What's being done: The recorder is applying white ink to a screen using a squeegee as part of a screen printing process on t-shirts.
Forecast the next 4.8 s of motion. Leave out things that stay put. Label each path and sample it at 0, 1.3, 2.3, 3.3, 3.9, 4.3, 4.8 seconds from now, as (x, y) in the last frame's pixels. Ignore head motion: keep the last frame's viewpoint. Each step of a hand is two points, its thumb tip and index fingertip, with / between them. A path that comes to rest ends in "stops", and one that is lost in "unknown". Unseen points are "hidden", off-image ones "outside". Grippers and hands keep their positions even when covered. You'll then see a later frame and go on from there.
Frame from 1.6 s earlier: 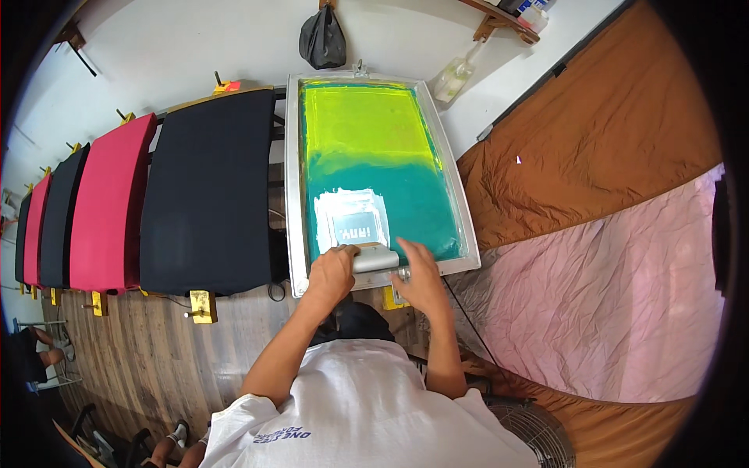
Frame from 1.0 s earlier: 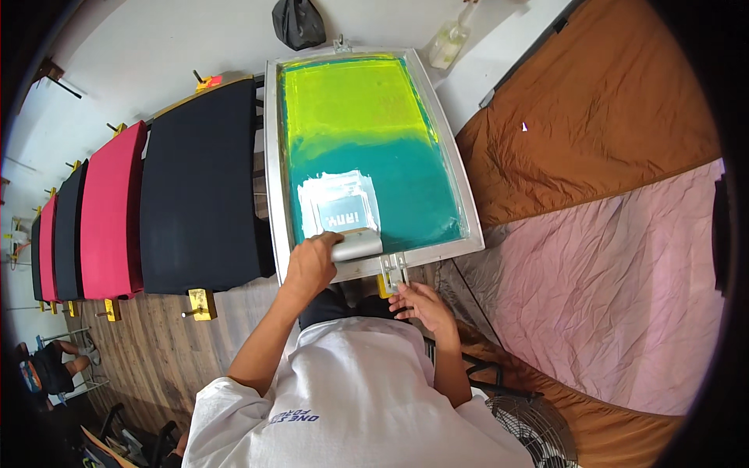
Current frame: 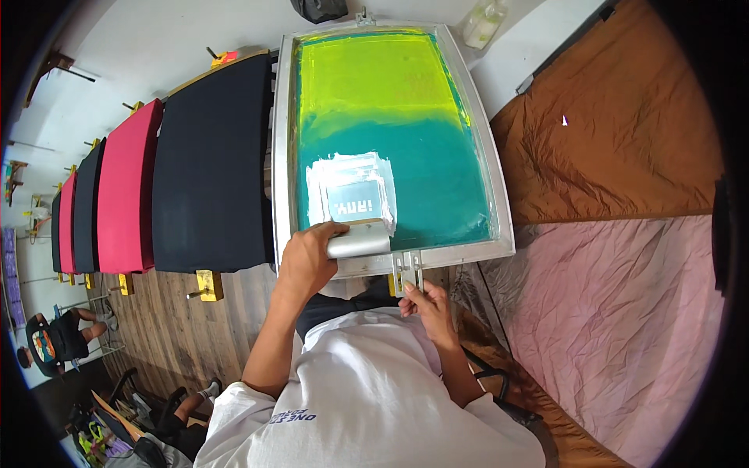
metal-handled squeegee: (353, 240) (356, 229) (359, 221) (359, 234) (355, 231) (337, 192) (344, 245)
left hand: (327, 252)/(344, 228) (327, 241)/(343, 222) (333, 232)/(341, 218) (337, 245)/(346, 235) (334, 244)/(349, 219) (314, 208)/(327, 191) (323, 253)/(338, 232)
right hand: (409, 283)/(404, 293) (411, 282)/(405, 290) (414, 283)/(407, 289) (382, 240)/(374, 229) (380, 240)/(362, 220) (360, 196)/(345, 186) (370, 238)/(355, 230)

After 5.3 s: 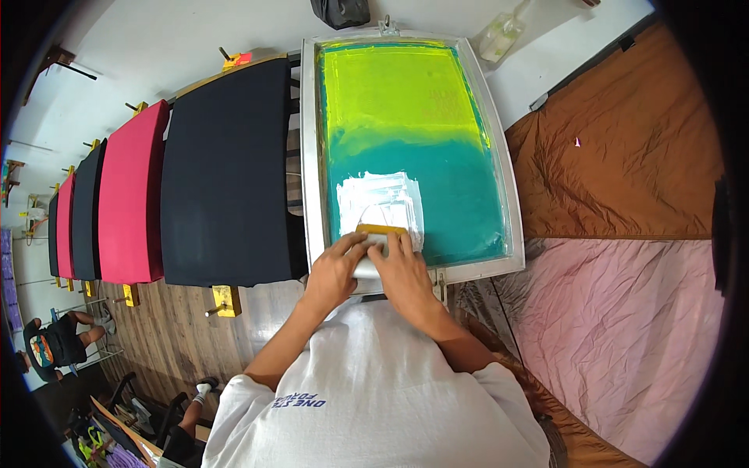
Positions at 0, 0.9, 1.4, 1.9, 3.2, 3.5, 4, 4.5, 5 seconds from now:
metal-handled squeegee: (377, 248) (380, 217) (387, 263) (387, 268) (383, 240) (390, 251) (392, 258) (386, 222) (383, 200)
left hand: (350, 269)/(369, 240) (357, 230)/(372, 212) (364, 271)/(377, 252) (361, 280)/(378, 255) (360, 262)/(377, 230) (364, 261)/(376, 241) (367, 272)/(381, 248) (363, 237)/(379, 213) (361, 217)/(373, 200)
right hand: (388, 261)/(381, 247) (407, 227)/(390, 209) (409, 265)/(395, 249) (410, 273)/(392, 253) (408, 253)/(390, 230) (412, 259)/(393, 234) (412, 269)/(395, 243) (410, 234)/(392, 212) (407, 214)/(391, 198)

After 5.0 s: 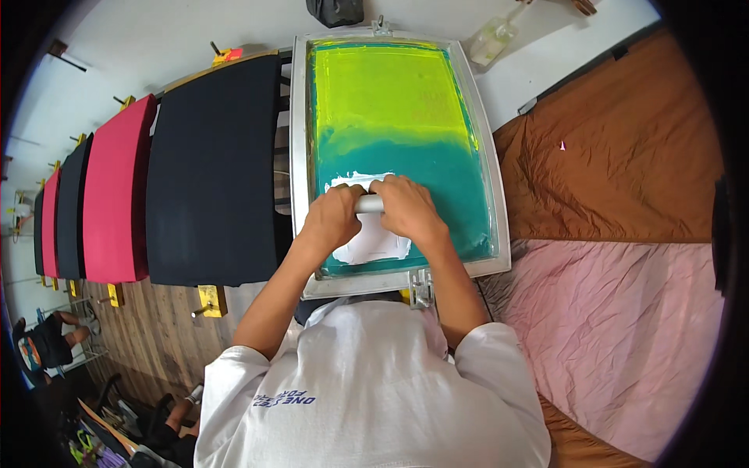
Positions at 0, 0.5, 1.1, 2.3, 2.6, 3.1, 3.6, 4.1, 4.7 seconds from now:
metal-handled squeegee: (370, 202) (371, 252) (367, 269) (356, 237) (357, 250) (352, 201) (362, 221) (371, 260) (365, 238)
left hand: (348, 218)/(360, 202) (346, 262)/(363, 240) (346, 273)/(364, 249) (336, 244)/(355, 222) (339, 258)/(354, 237) (335, 208)/(351, 194) (342, 228)/(359, 210) (350, 267)/(367, 248) (343, 252)/(363, 225)
right hand: (394, 216)/(378, 200) (394, 253)/(379, 239) (391, 263)/(377, 248) (371, 232)/(363, 220) (376, 251)/(366, 239) (372, 211)/(364, 201) (381, 222)/(371, 209) (392, 263)/(380, 247) (384, 241)/(375, 227)

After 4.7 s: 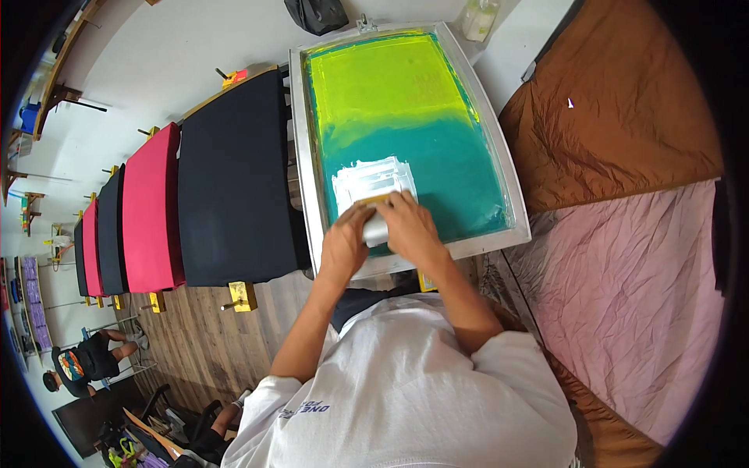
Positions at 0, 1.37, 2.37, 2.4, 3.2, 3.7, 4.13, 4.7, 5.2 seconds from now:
metal-handled squeegee: (376, 221) (399, 188) (397, 226) (398, 231) (401, 231) (391, 177) (394, 189) (399, 226) (394, 218)
left hand: (355, 237)/(371, 208) (385, 193)/(386, 190) (380, 243)/(388, 217) (380, 245)/(388, 220) (384, 247)/(389, 224) (375, 193)/(375, 180) (375, 205)/(378, 191) (381, 238)/(385, 222) (378, 234)/(379, 222)
right hand: (395, 222)/(384, 209) (415, 192)/(394, 174) (416, 232)/(396, 212) (417, 235)/(396, 215) (421, 236)/(398, 216) (408, 184)/(390, 170) (410, 193)/(393, 179) (416, 227)/(397, 211) (413, 221)/(396, 208)

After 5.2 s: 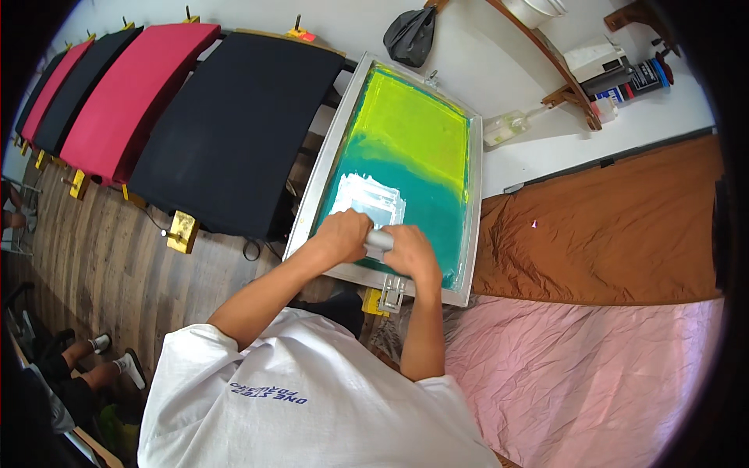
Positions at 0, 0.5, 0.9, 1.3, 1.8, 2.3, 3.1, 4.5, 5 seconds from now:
metal-handled squeegee: (376, 239) (370, 260) (380, 193) (374, 211) (367, 244) (364, 262) (365, 266) (373, 252) (371, 245)
green and yellow printing screen with aluminum frame: (400, 175) (400, 175) (400, 175) (400, 175) (400, 175) (400, 175) (400, 175) (414, 166) (413, 165)
left hand: (356, 245)/(362, 235) (349, 262)/(365, 249) (362, 199)/(366, 193) (356, 213)/(365, 205) (349, 242)/(362, 232) (345, 263)/(359, 252) (338, 272)/(358, 254) (350, 251)/(364, 239) (351, 242)/(363, 235)
right hand: (390, 249)/(380, 232) (386, 267)/(377, 246) (394, 209)/(383, 195) (390, 226)/(381, 209) (384, 253)/(376, 232) (378, 278)/(374, 252) (402, 306)/(383, 317) (398, 290)/(389, 303) (399, 284)/(389, 295)

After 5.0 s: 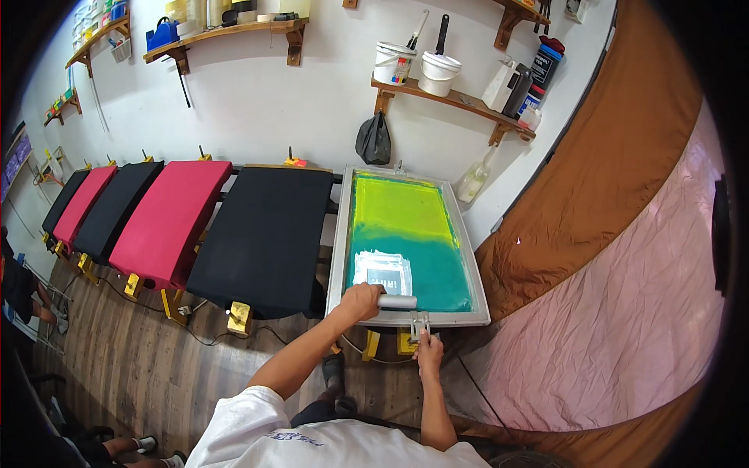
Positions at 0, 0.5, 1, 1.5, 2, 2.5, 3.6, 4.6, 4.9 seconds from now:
metal-handled squeegee: (389, 301) (389, 299) (389, 301) (389, 301) (391, 301) (390, 301) (392, 313) (381, 282) (372, 270)
left hand: (374, 303)/(381, 296) (373, 303)/(381, 294) (373, 304)/(381, 295) (374, 303)/(381, 296) (374, 303)/(381, 296) (374, 304)/(381, 297) (376, 318)/(381, 310) (368, 285)/(374, 281) (363, 276)/(367, 268)
right hand: (423, 329)/(418, 342) (423, 328)/(419, 342) (424, 328)/(419, 342) (424, 328)/(420, 342) (425, 328)/(420, 342) (424, 330)/(419, 344) (430, 345)/(421, 358) (397, 287)/(390, 283) (387, 276)/(381, 270)

